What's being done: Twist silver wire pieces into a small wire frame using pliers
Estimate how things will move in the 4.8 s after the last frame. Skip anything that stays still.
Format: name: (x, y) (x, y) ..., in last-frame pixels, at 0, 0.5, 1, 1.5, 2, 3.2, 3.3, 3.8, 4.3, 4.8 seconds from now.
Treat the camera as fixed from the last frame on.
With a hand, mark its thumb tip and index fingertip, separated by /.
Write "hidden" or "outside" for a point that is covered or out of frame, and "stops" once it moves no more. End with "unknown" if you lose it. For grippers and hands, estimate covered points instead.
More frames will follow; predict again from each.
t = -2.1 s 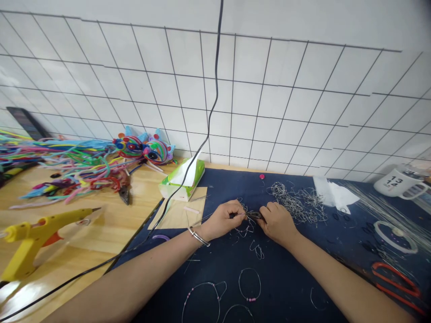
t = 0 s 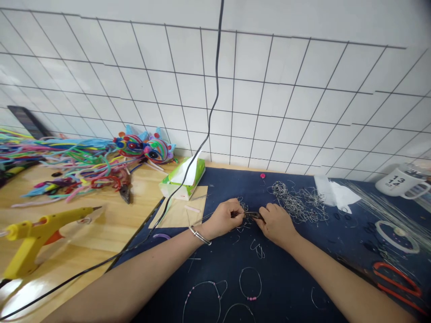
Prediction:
small dark pliers: (255, 214) (256, 216) (262, 210) stops
right hand: (257, 217)/(264, 217) (257, 217)/(264, 217) (264, 212)/(267, 213) (262, 216)/(266, 216) (263, 215)/(268, 216) (264, 214)/(268, 215) (265, 214)/(269, 214) (269, 210)/(273, 211) stops

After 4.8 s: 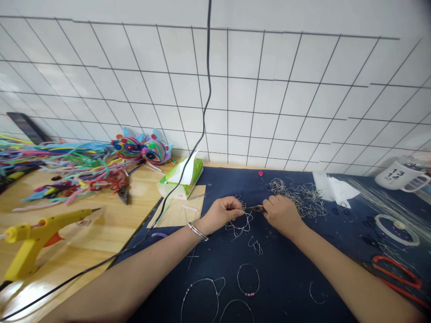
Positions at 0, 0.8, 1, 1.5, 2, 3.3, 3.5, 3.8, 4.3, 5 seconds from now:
small silver wire frame: (240, 223) (241, 223) (240, 223) (240, 225) (241, 224) (247, 233) stops
right hand: (264, 207)/(269, 209) (263, 210)/(267, 211) (264, 208)/(268, 211) (262, 209)/(267, 212) (263, 210)/(266, 211) (253, 218)/(252, 221) stops

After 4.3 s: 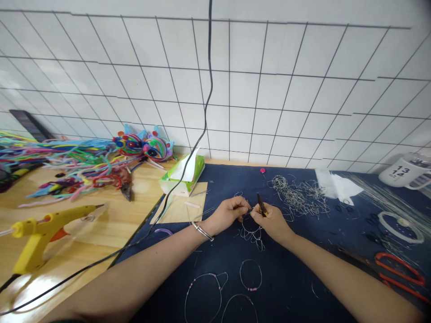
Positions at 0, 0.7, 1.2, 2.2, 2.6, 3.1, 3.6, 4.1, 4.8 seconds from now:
small silver wire frame: (251, 229) (252, 227) (250, 227) (242, 218) (242, 218) stops
left hand: (248, 210)/(249, 211) (246, 209)/(250, 212) (244, 210)/(249, 212) (240, 202)/(243, 205) stops
right hand: (256, 213)/(256, 215) (256, 212)/(255, 215) (256, 213)/(254, 213) (258, 210)/(267, 209) (263, 209)/(271, 208) (261, 211)/(271, 209) (259, 212)/(269, 210) (259, 214)/(268, 214) (258, 215)/(269, 216)

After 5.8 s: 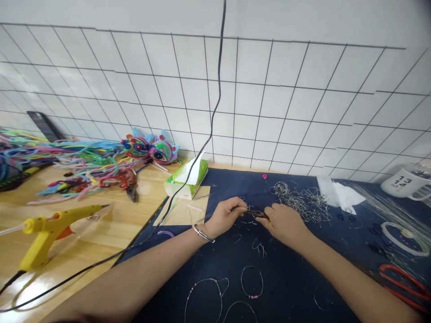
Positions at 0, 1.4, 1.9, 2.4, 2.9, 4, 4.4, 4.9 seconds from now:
left hand: (244, 207)/(246, 211) (242, 199)/(247, 202) (246, 207)/(247, 206) (249, 212)/(249, 206) (248, 209)/(248, 203) (244, 205)/(240, 199) (245, 204)/(245, 199) (246, 206)/(248, 204)

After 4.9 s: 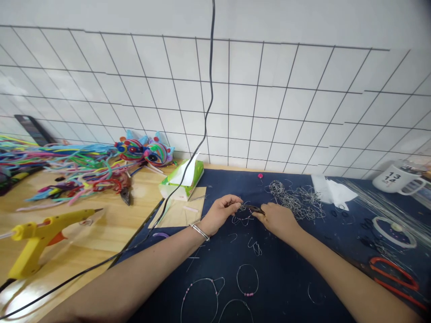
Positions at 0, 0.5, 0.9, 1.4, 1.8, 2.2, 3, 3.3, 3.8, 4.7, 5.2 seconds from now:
small dark pliers: (257, 210) (257, 210) (261, 209) (264, 199) (251, 200) (249, 202) (247, 204) (248, 203) (246, 202) (249, 202) (249, 201)
small silver wire frame: (242, 215) (242, 216) (243, 217) (244, 219) (244, 222) (244, 227) (243, 227) (243, 227) (244, 227) (240, 225) (238, 224)
left hand: (240, 205)/(242, 203) (241, 206)/(242, 204) (241, 205)/(241, 204) (243, 208)/(243, 208) (243, 209)/(242, 209) (243, 211)/(243, 210) (238, 211)/(245, 209) (239, 210)/(243, 210) (238, 211)/(242, 211) stops
right hand: (256, 214)/(266, 215) (256, 214)/(265, 216) (258, 212)/(268, 214) (257, 203)/(264, 207) (248, 207)/(251, 210) (247, 209)/(249, 211) stops

